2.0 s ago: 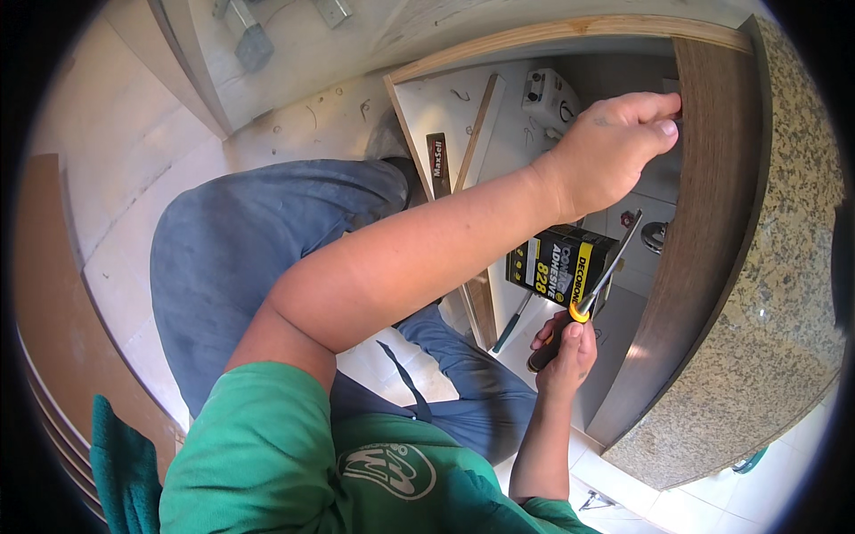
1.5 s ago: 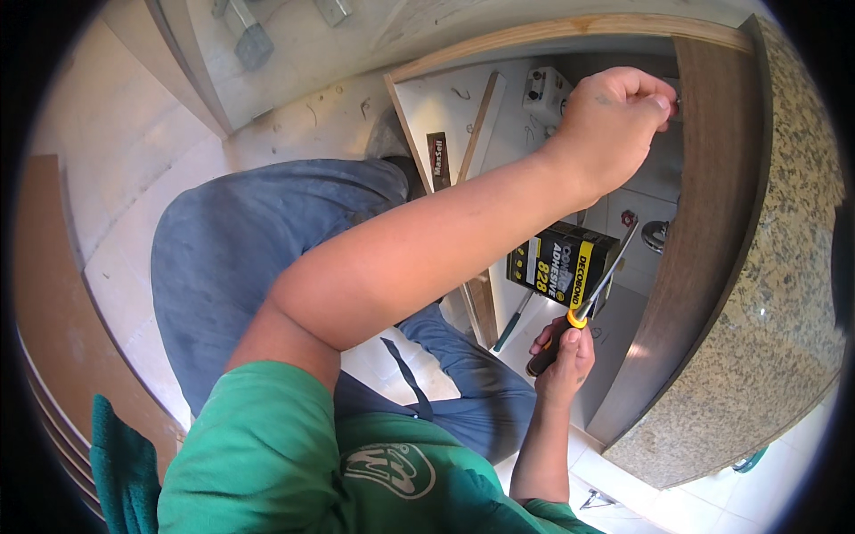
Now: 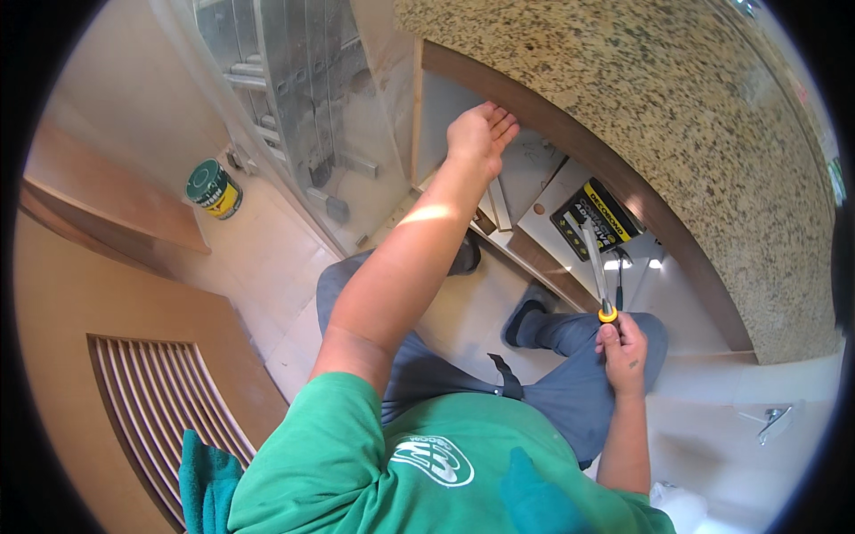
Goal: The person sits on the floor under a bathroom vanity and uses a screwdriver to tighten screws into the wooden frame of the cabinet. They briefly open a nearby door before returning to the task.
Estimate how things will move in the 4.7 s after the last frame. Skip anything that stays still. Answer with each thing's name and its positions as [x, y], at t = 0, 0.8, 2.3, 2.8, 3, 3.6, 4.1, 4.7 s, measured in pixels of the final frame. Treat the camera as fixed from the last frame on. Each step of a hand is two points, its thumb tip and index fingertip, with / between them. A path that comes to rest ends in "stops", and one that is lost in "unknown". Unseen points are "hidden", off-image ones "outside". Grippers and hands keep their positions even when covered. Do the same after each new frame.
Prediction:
chisel with black and yellow handle: [604, 300] [600, 297] [595, 298] [603, 289] [603, 294] [635, 311] [616, 264] [580, 265]
left hand: [488, 104]/[491, 105] [560, 195]/[575, 206] [442, 191]/[440, 212] [472, 212]/[472, 227] [452, 273]/[453, 273] [461, 298]/[454, 292] [300, 284]/[302, 282] [355, 444]/[366, 449]
right hand: [604, 322]/[601, 319] [600, 324]/[605, 318] [593, 325]/[608, 314] [600, 320]/[610, 309] [597, 321]/[606, 304] [621, 322]/[614, 315] [603, 274]/[614, 275] [574, 275]/[585, 272]

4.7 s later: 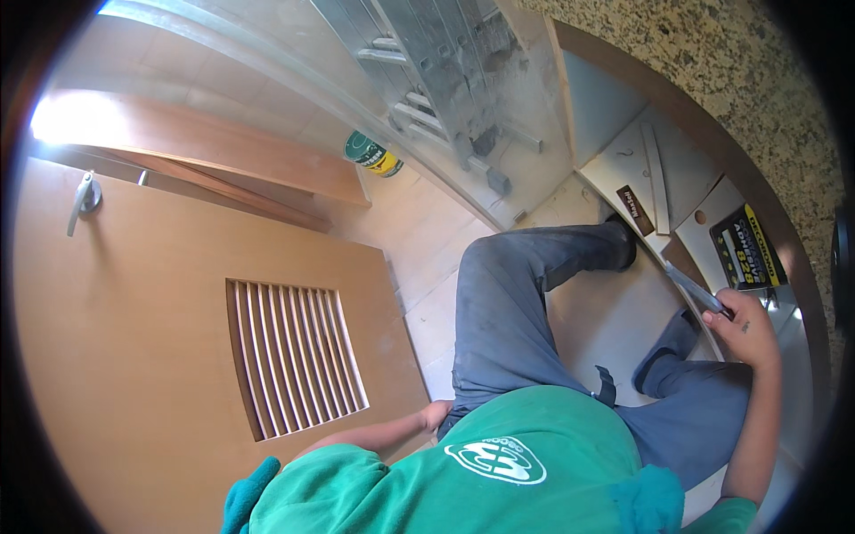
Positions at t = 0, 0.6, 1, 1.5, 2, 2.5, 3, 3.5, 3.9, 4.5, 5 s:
chisel with black and yellow handle: [719, 307] [715, 301] [735, 311] [737, 304] [717, 341] [713, 344] [711, 341] [708, 343] [710, 344] [708, 346] [762, 374]
left hand: [459, 408]/[467, 415] [455, 422]/[456, 426] [482, 209]/[489, 220] [654, 116]/[659, 113] [750, 219]/[750, 215] [772, 268]/[774, 267] [768, 266]/[773, 264] [772, 260]/[774, 264] [746, 243]/[747, 240] [706, 284]/[697, 296] [799, 334]/[793, 333]
right hand: [709, 318]/[722, 317] [702, 311]/[712, 312] [716, 308]/[732, 320] [723, 302]/[731, 315] [704, 348]/[720, 356] [699, 354]/[716, 361] [697, 354]/[712, 358] [698, 355]/[711, 359] [703, 356]/[714, 356] [701, 359]/[712, 357] [698, 344]/[704, 329]

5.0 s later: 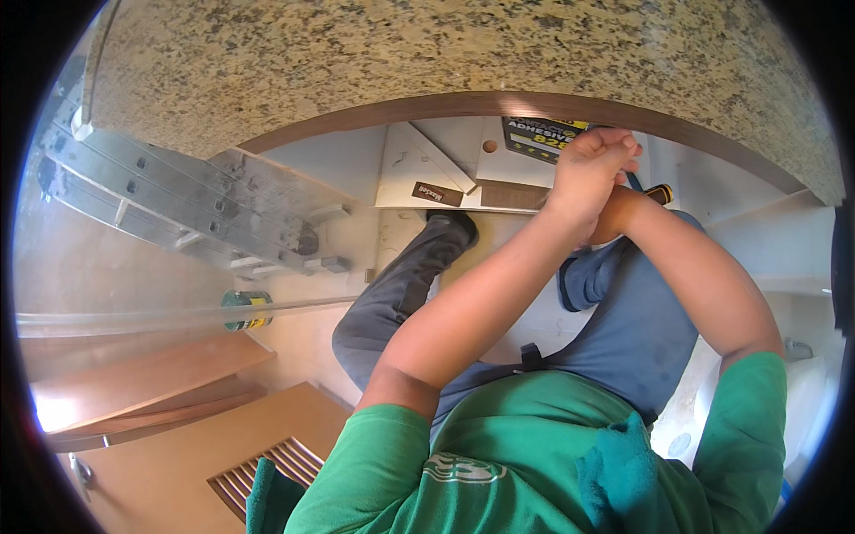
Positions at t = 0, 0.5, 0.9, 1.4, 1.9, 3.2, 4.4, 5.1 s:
chisel with black and yellow handle: [656, 195] [655, 195] [658, 195] [653, 194] [560, 239] [656, 192] [579, 220] [583, 218]
left hand: [630, 135]/[631, 140] [640, 136]/[642, 139] [634, 135]/[636, 134] [626, 150]/[631, 162] [762, 351]/[764, 306] [613, 254]/[615, 225] [398, 344]/[376, 312] [323, 306]/[326, 310]
right hand: [568, 241]/[565, 224] [568, 239]/[564, 225] [571, 245]/[562, 228] [569, 252]/[570, 230] [574, 250]/[582, 232] [572, 244]/[574, 226] [580, 238]/[597, 221] [583, 233]/[603, 215]

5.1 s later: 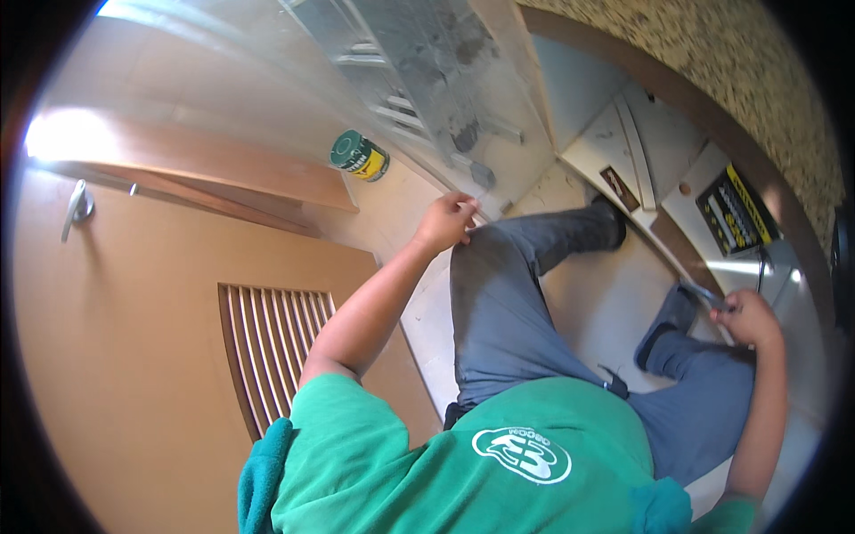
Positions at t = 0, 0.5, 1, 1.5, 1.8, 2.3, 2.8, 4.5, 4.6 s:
chisel with black and yellow handle: [721, 306] [749, 282] [761, 265] [763, 275] [761, 275] [761, 274] [764, 271] [773, 280] [773, 279]
left hand: [476, 202]/[470, 207] [319, 94]/[337, 76] [317, 93]/[350, 74] [320, 76]/[320, 81] [325, 73]/[321, 89] [318, 69]/[318, 99] [319, 65]/[316, 99] [318, 70]/[327, 99] [319, 70]/[326, 99]
right hand: [715, 317]/[733, 317] [742, 297]/[760, 297] [754, 277]/[760, 289] [757, 288]/[763, 298] [754, 286]/[760, 296] [757, 288]/[762, 299] [756, 282]/[762, 294] [764, 287]/[769, 302] [764, 288]/[769, 302]

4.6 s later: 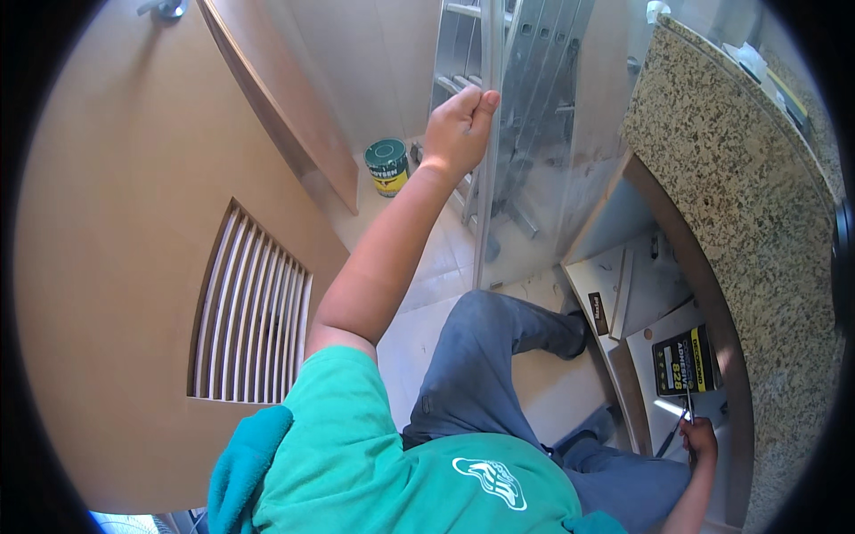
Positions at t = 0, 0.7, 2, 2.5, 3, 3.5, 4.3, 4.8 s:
wooden door with louvered vent and lever handle: [147, 263] [147, 263] [147, 263] [80, 245] [83, 221] [89, 206] [77, 212] [66, 225]
left hand: [496, 95]/[474, 117] [483, 95]/[470, 109] outside outside outside outside outside outside
right hand: [682, 422]/[683, 433] [673, 421]/[676, 429] [674, 416]/[675, 412] [674, 419]/[676, 426] [675, 421]/[678, 428] [675, 422]/[680, 431] [674, 426]/[679, 428] [676, 426]/[683, 419]

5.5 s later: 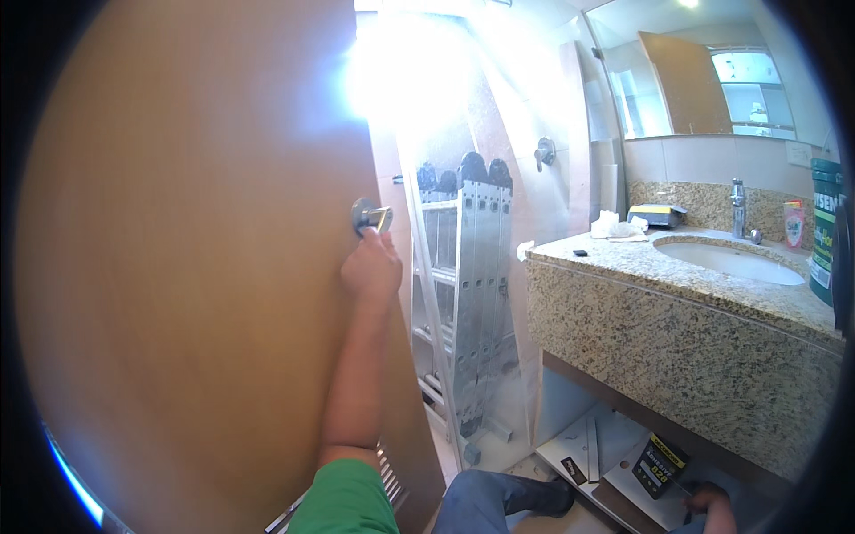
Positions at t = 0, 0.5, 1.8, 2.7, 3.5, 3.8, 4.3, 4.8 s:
wooden door with louvered vent and lever handle: [234, 334] [207, 332] [186, 348] [181, 369] [164, 368] [162, 364] [202, 382] [289, 396]
left hand: [386, 235]/[373, 242] [339, 241]/[328, 245] [274, 249]/[265, 253] [249, 244]/[239, 242] [239, 244]/[229, 244] [238, 246]/[230, 246] [234, 245]/[227, 233] [389, 351]/[394, 350]

